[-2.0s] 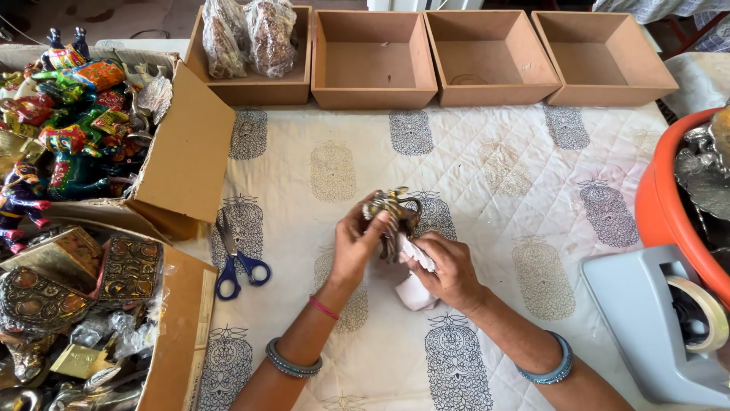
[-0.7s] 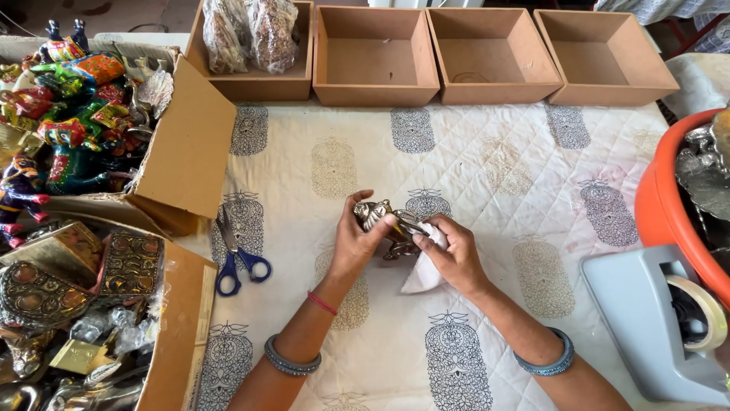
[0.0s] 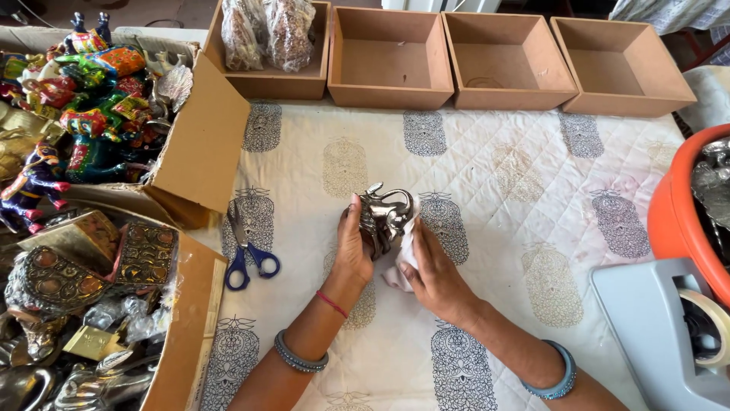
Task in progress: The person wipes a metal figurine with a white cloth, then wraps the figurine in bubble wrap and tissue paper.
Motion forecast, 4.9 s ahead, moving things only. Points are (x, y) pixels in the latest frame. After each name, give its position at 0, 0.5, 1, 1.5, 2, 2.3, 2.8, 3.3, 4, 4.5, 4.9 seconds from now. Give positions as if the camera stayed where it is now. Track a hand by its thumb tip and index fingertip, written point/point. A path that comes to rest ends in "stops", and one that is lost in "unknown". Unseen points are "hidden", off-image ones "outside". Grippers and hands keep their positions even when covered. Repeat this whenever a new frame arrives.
metal lion figurine: (382, 217) (380, 220) (401, 222) (399, 231) (408, 231) (406, 235) (400, 240) (402, 243) (405, 249) (407, 243) (403, 220)
white cloth: (405, 251) (422, 242) (435, 248) (429, 230) (434, 263) (438, 263) (422, 266) (420, 230) (412, 226) (429, 247) (425, 244)
left hand: (354, 195)/(375, 194) (358, 196)/(370, 195) (390, 215)/(378, 193) (420, 240)/(404, 201) (411, 242)/(401, 192) (404, 228)/(398, 192) (388, 210)/(396, 188) (387, 208)/(406, 199) (388, 210)/(405, 196) (388, 209)/(403, 191) (393, 209)/(407, 194)
right hand: (400, 265)/(415, 223) (430, 252)/(423, 231) (444, 228)/(435, 219) (442, 241)/(435, 230) (420, 247)/(430, 237) (437, 243)/(434, 241) (417, 245)/(411, 232) (427, 254)/(404, 232) (425, 249)/(418, 219) (445, 238)/(437, 221) (401, 271)/(400, 261)

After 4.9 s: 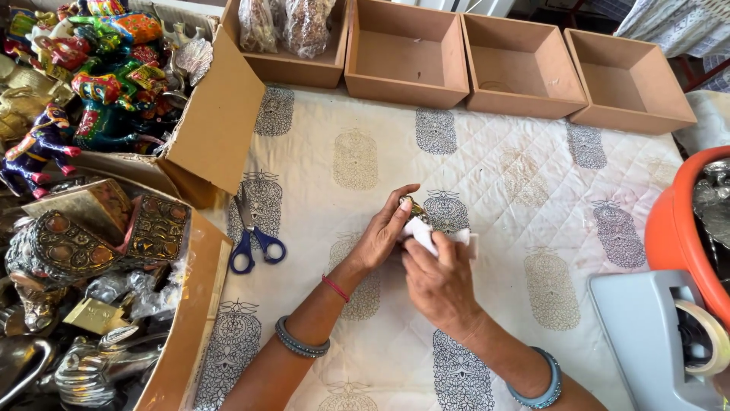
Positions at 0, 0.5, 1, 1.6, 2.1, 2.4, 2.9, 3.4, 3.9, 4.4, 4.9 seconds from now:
metal lion figurine: (414, 212) (411, 233) (413, 235) (413, 240) (403, 218) (409, 220) (417, 226) (406, 223) (410, 219) (395, 219) (396, 217)
white cloth: (433, 237) (452, 232) (425, 273) (454, 290) (416, 251) (422, 264) (454, 283) (437, 251) (458, 234) (417, 232) (422, 251)
left hand: (407, 200)/(418, 187) (404, 203)/(418, 194) (415, 210)/(411, 193) (417, 218)/(406, 200) (425, 212)/(404, 221) (422, 212)/(401, 213) (422, 216)/(402, 212) (413, 209)/(391, 198) (412, 219)/(400, 194) (389, 201)/(392, 195) (367, 186)/(389, 190)
right hand: (408, 263)/(407, 253) (464, 226)/(457, 203) (438, 250)/(429, 237) (444, 264)/(445, 263) (416, 272)/(419, 238) (430, 260)/(437, 229) (451, 258)/(454, 248) (431, 257)/(438, 252) (451, 234)/(455, 221) (421, 263)/(398, 239) (419, 253)/(411, 223)

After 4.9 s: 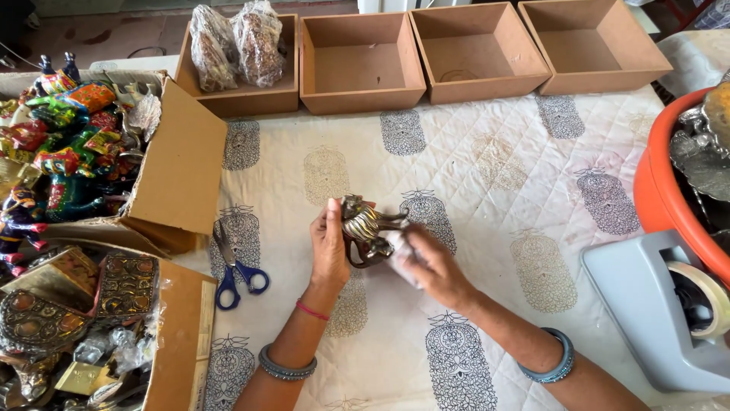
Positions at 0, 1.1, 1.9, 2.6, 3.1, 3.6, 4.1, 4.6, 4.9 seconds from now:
metal lion figurine: (367, 227) (375, 239) (380, 253) (381, 256) (386, 259) (385, 254) (395, 236) (396, 233) (402, 234)
white cloth: (403, 256) (405, 231) (407, 253) (414, 241) (405, 251) (407, 234) (418, 238) (423, 224) (420, 241)
left hand: (332, 202)/(358, 202) (361, 211)/(379, 224) (356, 214)/(369, 238) (359, 216)/(369, 240) (370, 220)/(374, 226) (407, 273)/(392, 205) (410, 255)/(390, 210) stops
right hand: (400, 258)/(389, 230) (415, 258)/(402, 243) (416, 252)/(407, 252) (416, 256)/(408, 249) (395, 261)/(397, 233) (422, 260)/(401, 247) (418, 243)/(410, 213) (424, 253)/(427, 219) (432, 253)/(426, 237)

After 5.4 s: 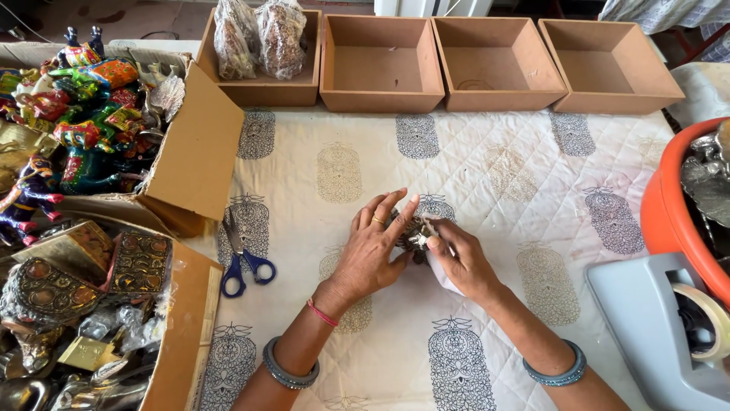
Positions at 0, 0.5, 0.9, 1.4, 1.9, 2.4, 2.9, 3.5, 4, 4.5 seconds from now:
metal lion figurine: (414, 234) (390, 226) (395, 229) (406, 230) (407, 219) (411, 226) (399, 239) (395, 233) (409, 233) (417, 234)
white cloth: (441, 265) (423, 225) (423, 233) (430, 226) (427, 234) (449, 240) (414, 233) (430, 219) (437, 248) (443, 255)
left hand: (405, 260)/(417, 197) (404, 245)/(387, 198) (403, 254)/(397, 197) (412, 255)/(407, 197) (388, 231)/(384, 212) (416, 244)/(402, 212) (417, 275)/(385, 186) (404, 233)/(394, 198) (418, 244)/(414, 208) (425, 250)/(415, 207)
right hand: (430, 239)/(423, 223) (426, 245)/(425, 218) (413, 260)/(409, 245) (429, 237)/(428, 224) (411, 259)/(408, 240) (444, 233)/(443, 229) (416, 244)/(410, 212) (429, 244)/(426, 223) (440, 239)/(431, 226) (445, 237)/(445, 230)

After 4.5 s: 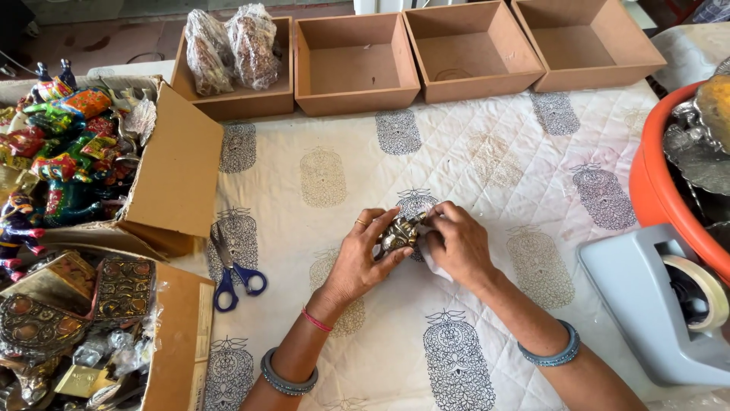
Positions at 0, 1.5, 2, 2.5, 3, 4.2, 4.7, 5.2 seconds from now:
metal lion figurine: (400, 234) (391, 224) (391, 227) (395, 237) (404, 242) (386, 221) (374, 212) (372, 212)
white cloth: (431, 251) (420, 234) (428, 212) (441, 212) (428, 233) (426, 233) (411, 246) (418, 221)
left hand: (410, 249)/(397, 207) (400, 235)/(384, 208) (399, 236)/(387, 208) (401, 251)/(396, 216) (410, 264)/(405, 222) (393, 231)/(375, 207) (360, 213)/(358, 205) (361, 211)/(359, 203)
right hand: (431, 233)/(430, 226) (418, 241)/(410, 220) (422, 238)/(408, 217) (448, 223)/(438, 211) (438, 231)/(426, 228) (425, 235)/(424, 229) (405, 243)/(412, 203) (419, 230)/(418, 203)

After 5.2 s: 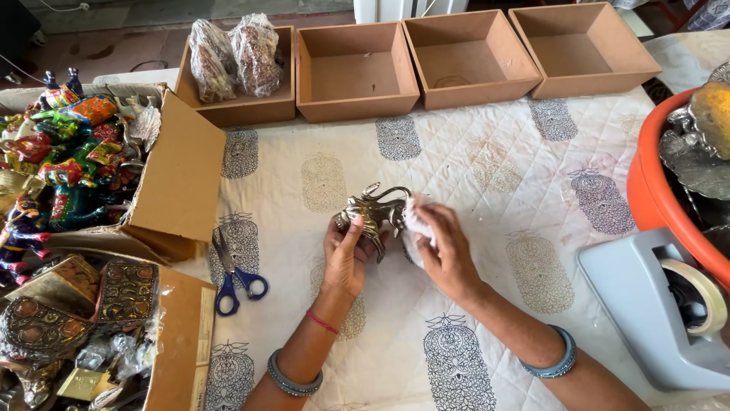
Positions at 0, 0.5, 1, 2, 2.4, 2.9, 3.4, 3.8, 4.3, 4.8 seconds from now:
metal lion figurine: (371, 217) (363, 211) (375, 216) (340, 261) (342, 263) (363, 272) (365, 278) (357, 272) (359, 268) (364, 267)
white cloth: (416, 226) (413, 229) (404, 246) (378, 268) (377, 256) (387, 250) (391, 268) (395, 248) (400, 245) (398, 255)
left hand: (359, 216)/(358, 208) (335, 212)/(353, 210) (348, 214)/(357, 213) (320, 214)/(354, 216) (326, 217)/(355, 216) (349, 222)/(373, 223) (364, 228)/(378, 224) (329, 224)/(368, 217) (330, 222)/(372, 218) (333, 222)/(377, 227)
right hand: (417, 236)/(416, 209) (416, 246)/(409, 232) (404, 255)/(395, 239) (392, 294)/(372, 286) (388, 287)/(370, 279) (390, 282)/(376, 262) (383, 290)/(378, 293) (403, 274)/(387, 265) (408, 270)/(391, 266) (405, 267)/(389, 252)

